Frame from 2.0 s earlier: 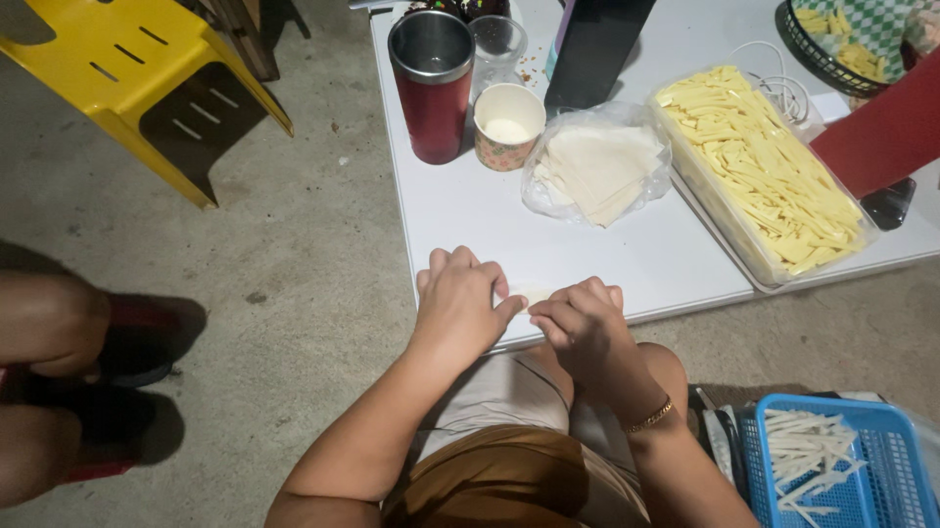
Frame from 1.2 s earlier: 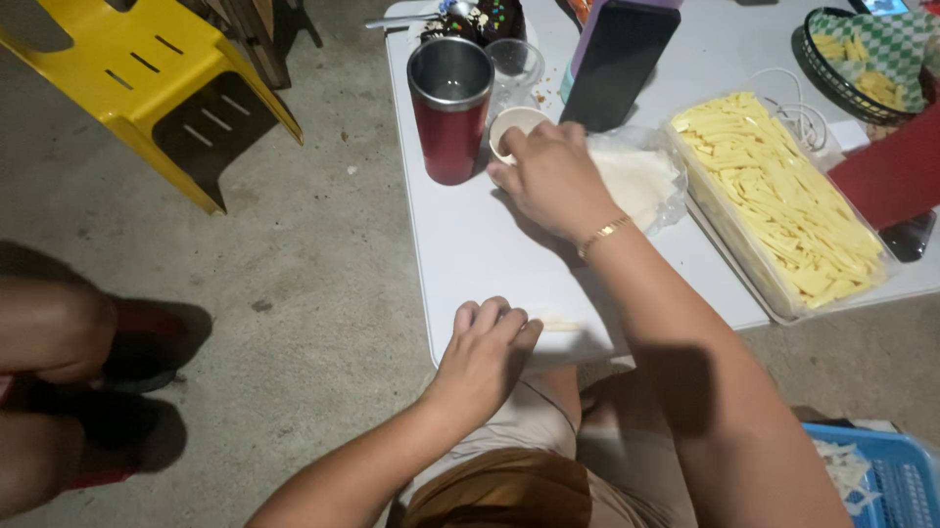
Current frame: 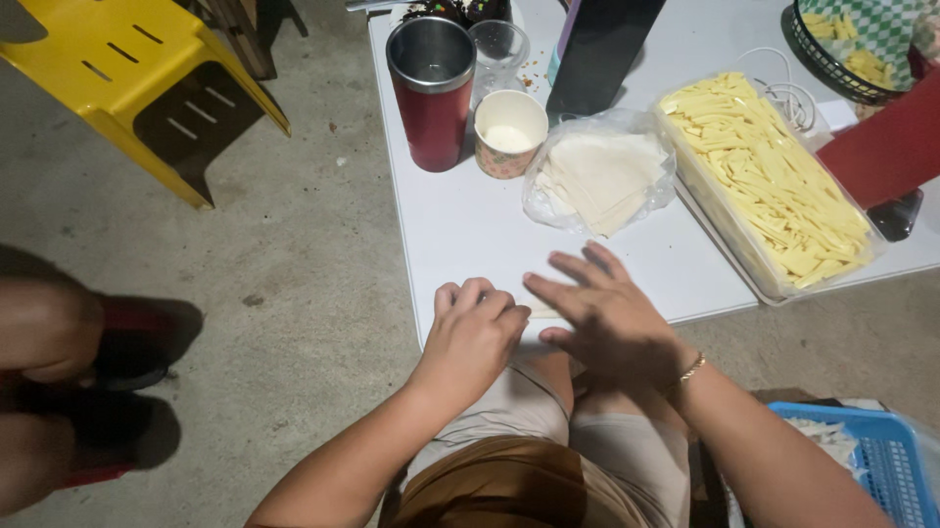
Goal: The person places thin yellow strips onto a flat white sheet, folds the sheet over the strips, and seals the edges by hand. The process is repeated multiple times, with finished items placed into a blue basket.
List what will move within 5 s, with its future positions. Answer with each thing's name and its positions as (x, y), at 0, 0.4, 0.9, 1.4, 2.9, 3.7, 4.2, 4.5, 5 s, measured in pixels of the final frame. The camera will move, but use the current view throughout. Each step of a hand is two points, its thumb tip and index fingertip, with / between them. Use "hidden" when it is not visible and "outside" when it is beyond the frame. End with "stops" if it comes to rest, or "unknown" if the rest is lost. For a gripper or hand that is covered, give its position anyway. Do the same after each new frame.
white rolled spring roll wrapper: (535, 309) (535, 310) (539, 308) (537, 298) (571, 273) (701, 243) stops
left hand: (509, 333)/(524, 315) (503, 328)/(526, 308) (511, 322)/(528, 299) (514, 318)/(530, 296) (585, 367)/(558, 243) (615, 214)/(621, 202) (622, 196)/(625, 185) (611, 212)/(619, 197) (606, 208)/(610, 199)
right hand: (551, 337)/(533, 288) (546, 317)/(544, 307) (548, 314)/(544, 303) (547, 316)/(542, 300) (574, 286)/(587, 232) (790, 205)/(794, 196) (764, 191)/(768, 186) (796, 180)/(805, 176) (703, 217)/(710, 207)

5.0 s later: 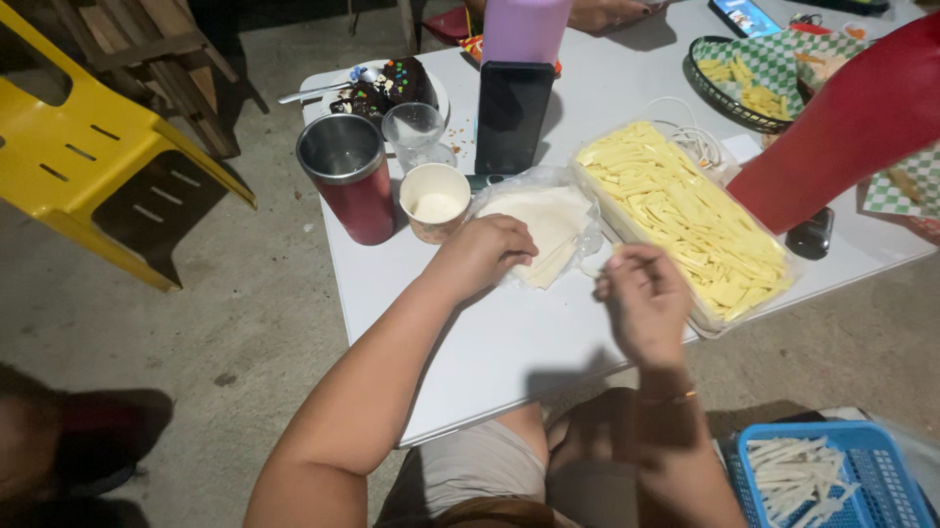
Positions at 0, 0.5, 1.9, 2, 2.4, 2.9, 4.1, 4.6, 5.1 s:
white spring roll wrapper: hidden hidden (554, 241) (550, 241) (526, 237) (546, 225) (506, 77) (504, 329) (504, 337)
thin yellow cheese strip: (613, 252) (574, 275) (573, 279) (556, 297) (545, 297) (544, 298) (544, 295) (555, 298) (555, 298)
left hand: (528, 263)/(531, 253) (528, 256)/(528, 250) (532, 248)/(528, 241) (533, 238)/(529, 230) (492, 200)/(492, 194) (528, 257)/(537, 225) (472, 79)/(471, 65) (509, 395)/(503, 349) (551, 342)/(554, 328)
right hand: (616, 261)/(621, 251) (573, 283)/(576, 275) (566, 284)/(570, 276) (552, 295)/(558, 286) (542, 297)/(546, 284) (542, 297)/(547, 285) (542, 294)/(547, 287) (574, 285)/(577, 260) (636, 392)/(643, 389)

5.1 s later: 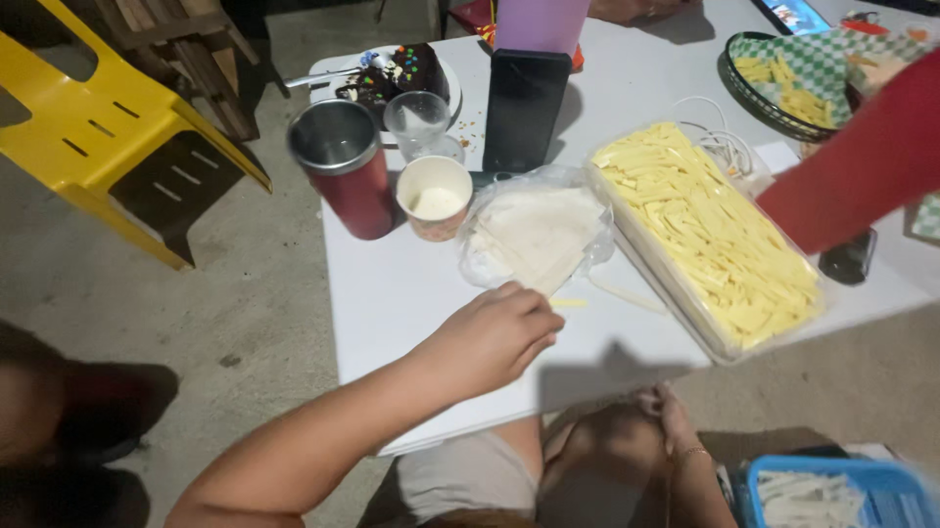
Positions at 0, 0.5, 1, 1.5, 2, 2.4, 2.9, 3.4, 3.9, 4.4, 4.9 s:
white spring roll wrapper: (502, 336) (502, 343) (502, 343) (502, 343) (502, 343) (502, 343) (502, 343) (479, 356) (492, 355) (474, 350) (484, 352)
thin yellow cheese strip: (568, 302) (586, 287) (571, 271) (582, 278) (571, 275) stops
thin yellow cheese strip: hidden hidden hidden hidden (645, 277) (633, 277) (499, 357) (465, 387) hidden hidden hidden
left hand: (548, 346)/(553, 332) (579, 295)/(577, 292) (571, 265)/(572, 262) (581, 271)/(586, 263) (567, 269)/(572, 246) (502, 434)/(514, 371) (454, 441)/(464, 418) (463, 424)/(455, 396) (462, 370)/(465, 361) (423, 395)/(432, 369) (460, 396)/(463, 378)
right hand: (638, 403)/(645, 401) (622, 383)/(627, 385) (664, 389)/(664, 397) (628, 323)/(650, 300) (627, 292)/(649, 278) (619, 291)/(635, 278) (518, 357)/(519, 350) (487, 399)/(469, 377) (474, 400)/(472, 392) (474, 390)/(473, 376) (476, 392)/(478, 380)

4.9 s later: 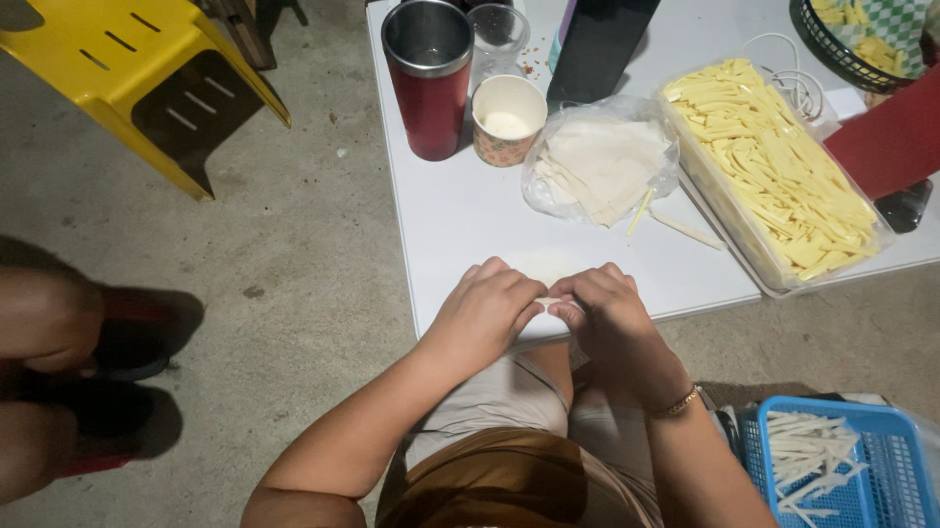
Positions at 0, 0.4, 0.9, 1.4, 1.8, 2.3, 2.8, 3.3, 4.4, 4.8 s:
white spring roll wrapper: (546, 280) (548, 279) (547, 278) (542, 279) (536, 278) (528, 276) (528, 278) (534, 285) (539, 280) (538, 278)
left hand: (540, 312)/(542, 295) (530, 309)/(538, 302) (523, 314)/(541, 301) (535, 295)/(524, 297) (523, 282)/(518, 277) (484, 296)/(499, 273) (503, 300)/(507, 295) (530, 286)/(530, 282) (511, 292)/(525, 284) (516, 291)/(527, 281)
right hand: (550, 311)/(554, 300) (553, 310)/(555, 305) (558, 309)/(558, 303) (562, 303)/(555, 295) (558, 307)/(545, 295) (555, 299)/(545, 292) (548, 301)/(545, 292) (552, 296)/(544, 292) (557, 289)/(548, 284) (558, 284)/(547, 278)

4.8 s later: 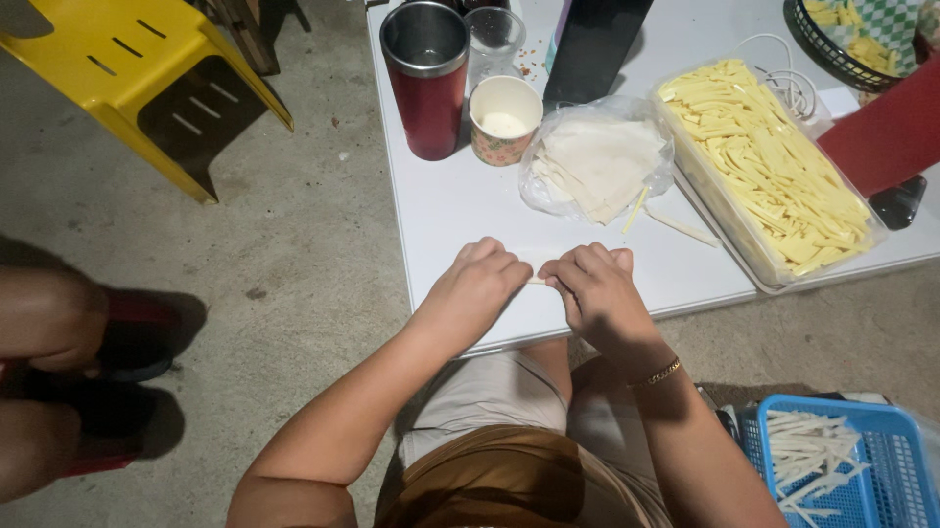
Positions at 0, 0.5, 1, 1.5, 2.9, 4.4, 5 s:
white spring roll wrapper: (536, 277) (538, 272) (553, 265) (556, 265) (551, 269) (551, 290) (585, 252)
left hand: (513, 289)/(524, 279) (511, 277)/(526, 269) (523, 290)/(540, 265) (550, 313)/(537, 261) (518, 282)/(538, 266) (547, 333)/(545, 282) (601, 351)/(575, 214)
right hand: (554, 282)/(543, 276) (556, 282)/(548, 275) (559, 235)/(551, 224) (464, 133)/(484, 106) (561, 280)/(557, 268) (565, 300)/(558, 287) (577, 276)/(588, 223)

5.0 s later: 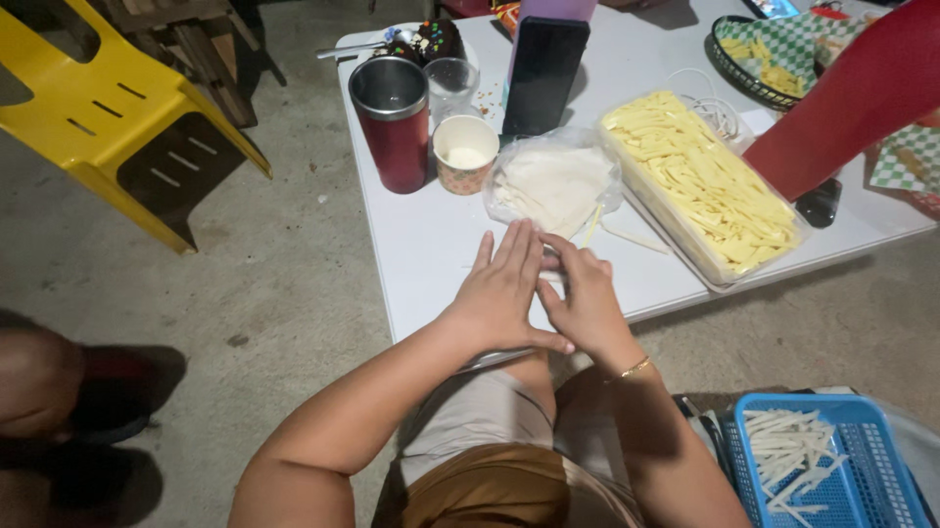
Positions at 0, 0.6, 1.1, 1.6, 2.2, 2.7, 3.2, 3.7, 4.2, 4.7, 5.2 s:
white rolled spring roll wrapper: (634, 239) (634, 239) (636, 229) (688, 198) stops
white spring roll wrapper: (548, 265) (706, 169) (697, 182) stops
thin yellow cheese strip: (590, 227) (590, 227) (590, 227) (590, 227) (610, 234) (528, 272) (532, 247) (503, 313) hidden hidden hidden
white spring roll wrapper: hidden hidden hidden hidden (559, 229) (500, 299) (500, 299) (485, 295) (509, 295) stops
creased white spring roll wrapper: hidden hidden hidden hidden hidden (510, 253) (527, 233) (557, 239) stops
left hand: (567, 352)/(532, 230) (569, 224)/(567, 210) (571, 217)/(568, 201) (569, 208)/(563, 206) (535, 243)/(544, 234) (510, 352)/(511, 340) (503, 356)/(505, 338) (497, 341)/(499, 329) (498, 312)/(510, 296) (497, 320)/(497, 313) (500, 323)/(490, 320)
right hand: (539, 285)/(544, 237) (726, 190)/(749, 166) (652, 237)/(647, 216) (615, 214)/(620, 206) (612, 232)/(624, 205) (539, 271)/(538, 242) (533, 254)/(530, 236) (512, 320)/(500, 292) (524, 328)/(516, 320) (512, 324)/(511, 314) (513, 326)/(517, 322)

